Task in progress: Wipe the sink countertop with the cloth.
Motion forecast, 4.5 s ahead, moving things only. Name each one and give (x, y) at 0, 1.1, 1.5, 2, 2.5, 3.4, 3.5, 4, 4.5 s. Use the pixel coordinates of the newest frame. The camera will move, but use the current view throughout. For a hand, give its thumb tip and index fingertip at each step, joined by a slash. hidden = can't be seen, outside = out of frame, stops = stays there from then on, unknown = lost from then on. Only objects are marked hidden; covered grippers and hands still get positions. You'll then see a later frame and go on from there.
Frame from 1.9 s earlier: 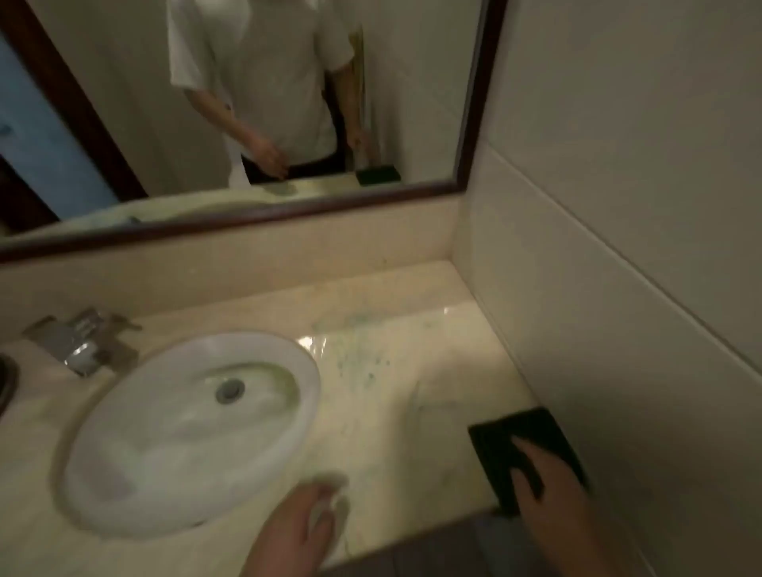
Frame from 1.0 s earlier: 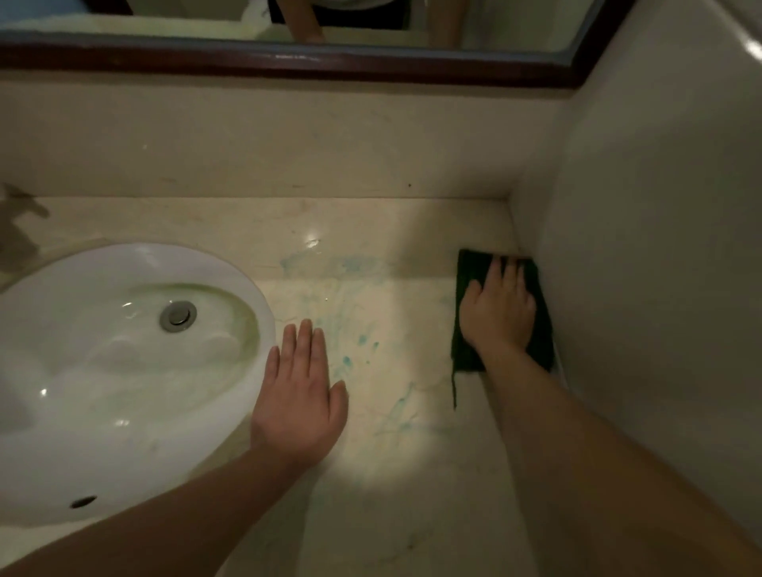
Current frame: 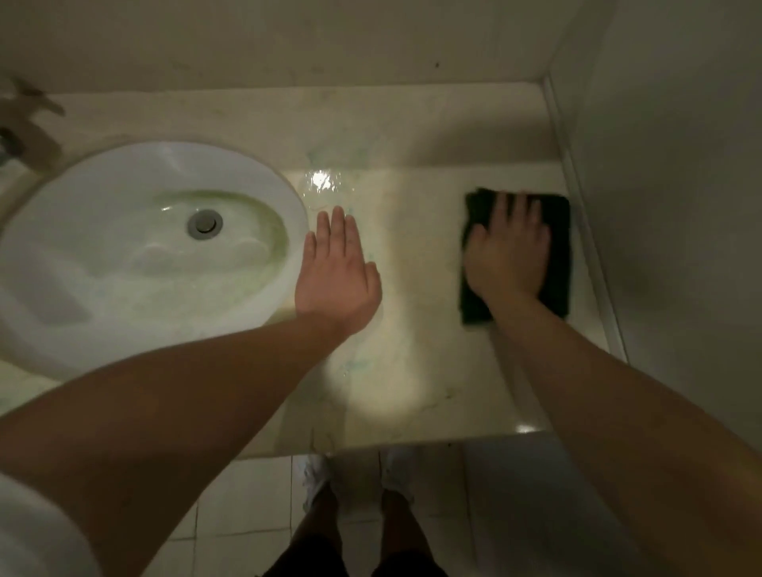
dark green cloth: (516, 256) (312, 379) (365, 341) (392, 338) (455, 179) (370, 251) (410, 256) (381, 246) (345, 167)
left hand: (367, 262)/(345, 218) (225, 388)/(214, 338) (225, 386)/(217, 338) (240, 363)/(230, 314) (260, 127)/(243, 96) stops
right hand: (479, 232)/(504, 204) (262, 361)/(289, 311) (324, 314)/(368, 280) (353, 309)/(390, 271) (428, 150)/(462, 130) (339, 224)/(374, 196) (383, 230)/(422, 206) (351, 225)/(372, 190) (309, 148)/(328, 121)

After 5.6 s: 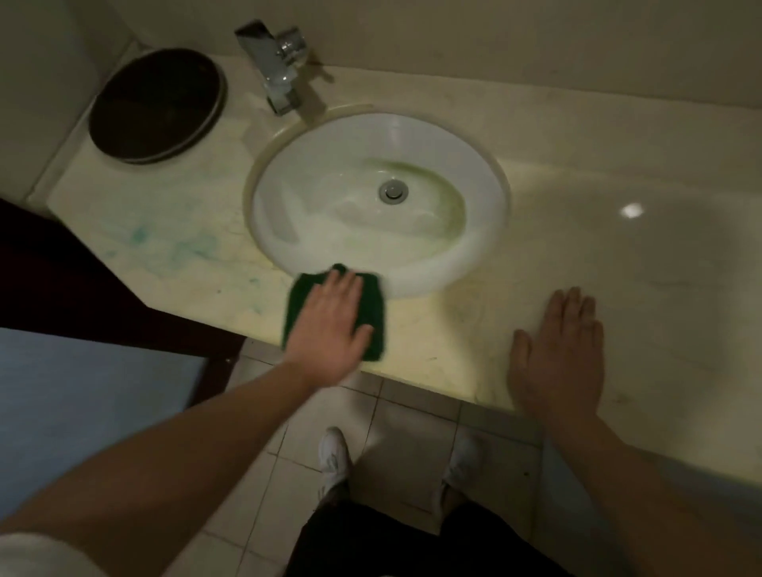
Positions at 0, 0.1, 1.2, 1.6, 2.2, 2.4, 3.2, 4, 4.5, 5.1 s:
dark green cloth: (336, 314) (276, 293) (214, 257) (147, 261) (107, 198) (146, 227) (185, 183) (176, 246) (90, 170) (130, 227)
left hand: (368, 323)/(354, 276) (307, 310)/(297, 267) (242, 276)/(236, 233) (169, 282)/(161, 242) (142, 193)/(121, 168) (172, 240)/(165, 204) (214, 191)/(202, 157) (185, 274)/(205, 236) (114, 170)/(90, 152) (159, 241)/(141, 208)
right hand: (524, 336)/(563, 300) (523, 334)/(564, 301) (356, 294)/(398, 278) (219, 267)/(255, 241) (212, 264)/(249, 237) (213, 264)/(248, 237) (220, 244)/(249, 216) (227, 248)/(255, 223) (217, 243)/(237, 215) (218, 244)/(240, 216)

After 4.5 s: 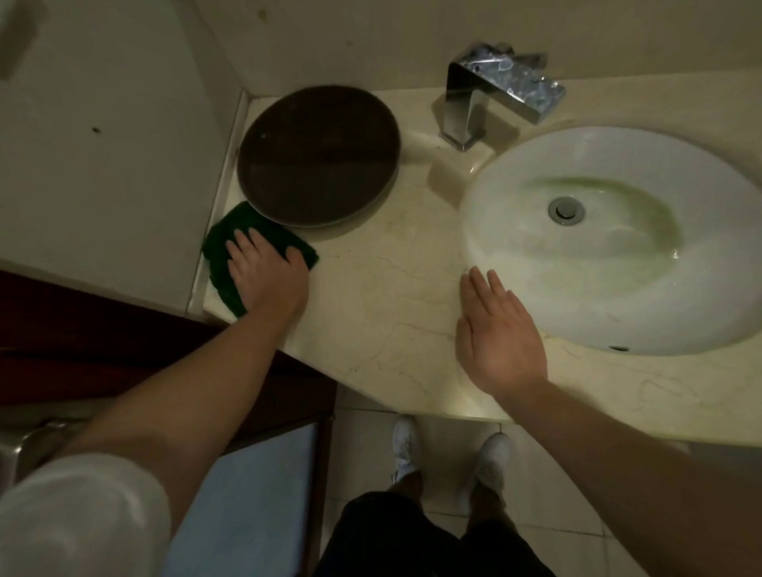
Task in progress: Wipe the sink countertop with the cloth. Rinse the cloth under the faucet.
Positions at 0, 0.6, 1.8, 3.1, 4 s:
dark green cloth: (256, 256) (343, 319) (501, 356) (664, 163) (539, 168)
left hand: (287, 251)/(247, 234) (388, 328)/(348, 291) (437, 358)/(414, 309) (698, 94)/(696, 129) (525, 158)/(520, 148)
right hand: (466, 318)/(470, 278) (467, 319)/(471, 278) (509, 337)/(500, 317) (678, 152)/(677, 131) (583, 52)/(583, 58)

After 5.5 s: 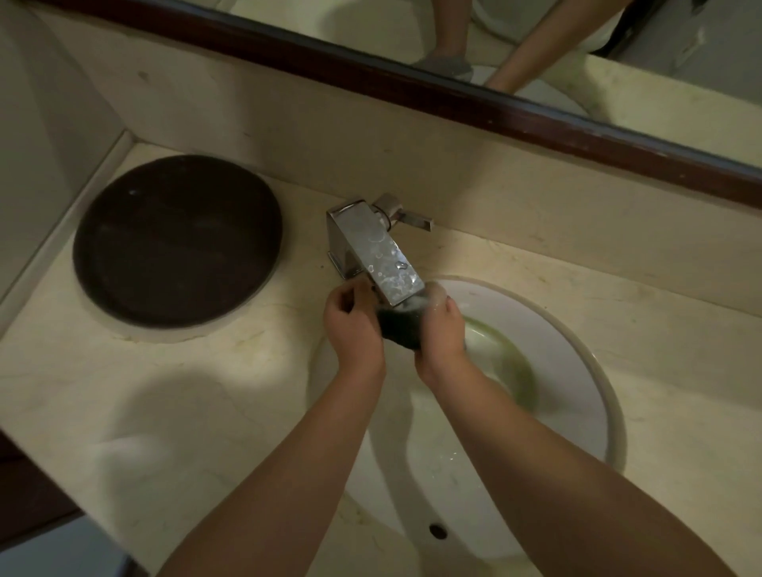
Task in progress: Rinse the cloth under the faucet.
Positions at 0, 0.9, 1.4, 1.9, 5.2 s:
dark green cloth: (402, 325) (407, 324) (410, 324) (406, 324) (412, 353)

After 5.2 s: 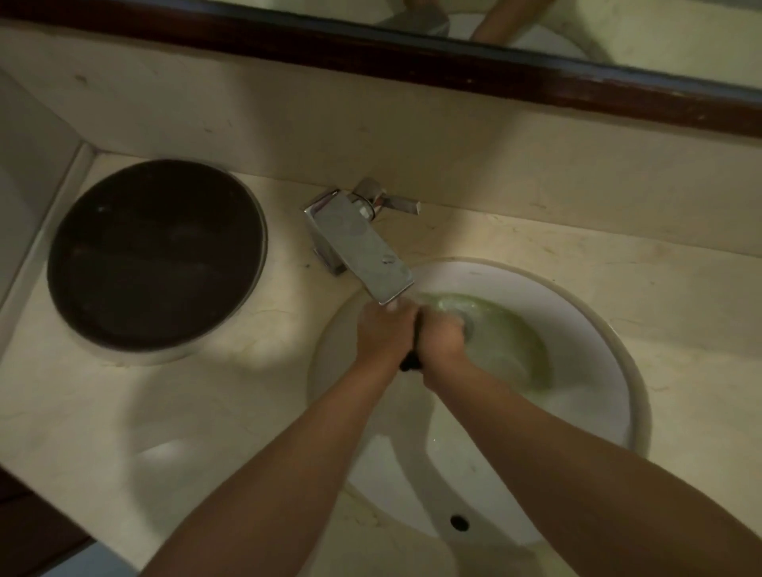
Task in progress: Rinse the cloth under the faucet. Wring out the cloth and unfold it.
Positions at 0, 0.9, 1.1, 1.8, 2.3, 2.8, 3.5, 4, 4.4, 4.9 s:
dark green cloth: (414, 345) (401, 325) (402, 321) (421, 318) (409, 321) (448, 376) (558, 404) (577, 382) (679, 432) (603, 392)
left hand: (402, 306)/(413, 321) (392, 279)/(393, 279) (377, 268)/(382, 271) (394, 283)/(400, 276) (376, 274)/(392, 268) (445, 312)/(448, 341) (563, 322)/(552, 341) (573, 309)/(553, 312) (617, 391)/(692, 367) (556, 376)/(561, 367)
right hand: (414, 316)/(405, 322) (400, 298)/(380, 294) (398, 299)/(386, 292) (427, 279)/(416, 297) (412, 194)/(404, 223) (515, 322)/(474, 341) (522, 433)/(539, 442) (566, 413)/(579, 413) (648, 467)/(669, 489) (592, 420)/(643, 449)

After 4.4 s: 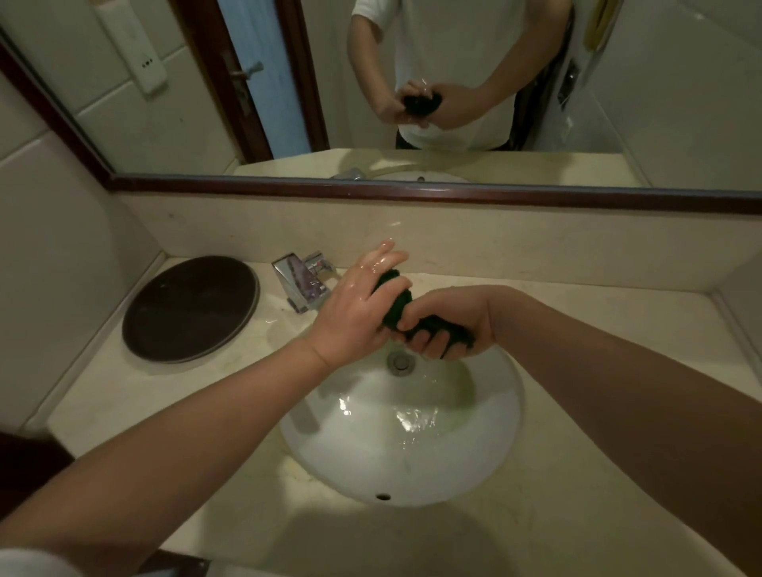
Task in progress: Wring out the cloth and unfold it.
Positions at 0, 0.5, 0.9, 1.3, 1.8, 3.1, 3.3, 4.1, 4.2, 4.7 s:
dark green cloth: (417, 315) (403, 317) (394, 328) (418, 303) (418, 308) (393, 325) (393, 335) (406, 308) (410, 302) (413, 279)
left hand: (401, 309)/(410, 280) (382, 314)/(383, 308) (385, 346)/(386, 338) (382, 329)/(391, 272) (397, 297)/(405, 279) (387, 342)/(377, 347) (386, 361)/(379, 360) (388, 339)/(385, 273) (396, 322)/(402, 283) (398, 264)/(400, 247)
right hand: (400, 330)/(406, 336) (402, 335)/(420, 340) (396, 335)/(397, 314) (407, 300)/(403, 320) (396, 317)/(408, 319) (400, 322)/(406, 321) (398, 339)/(400, 331) (405, 293)/(408, 325) (402, 280)/(405, 321) (395, 260)/(415, 296)

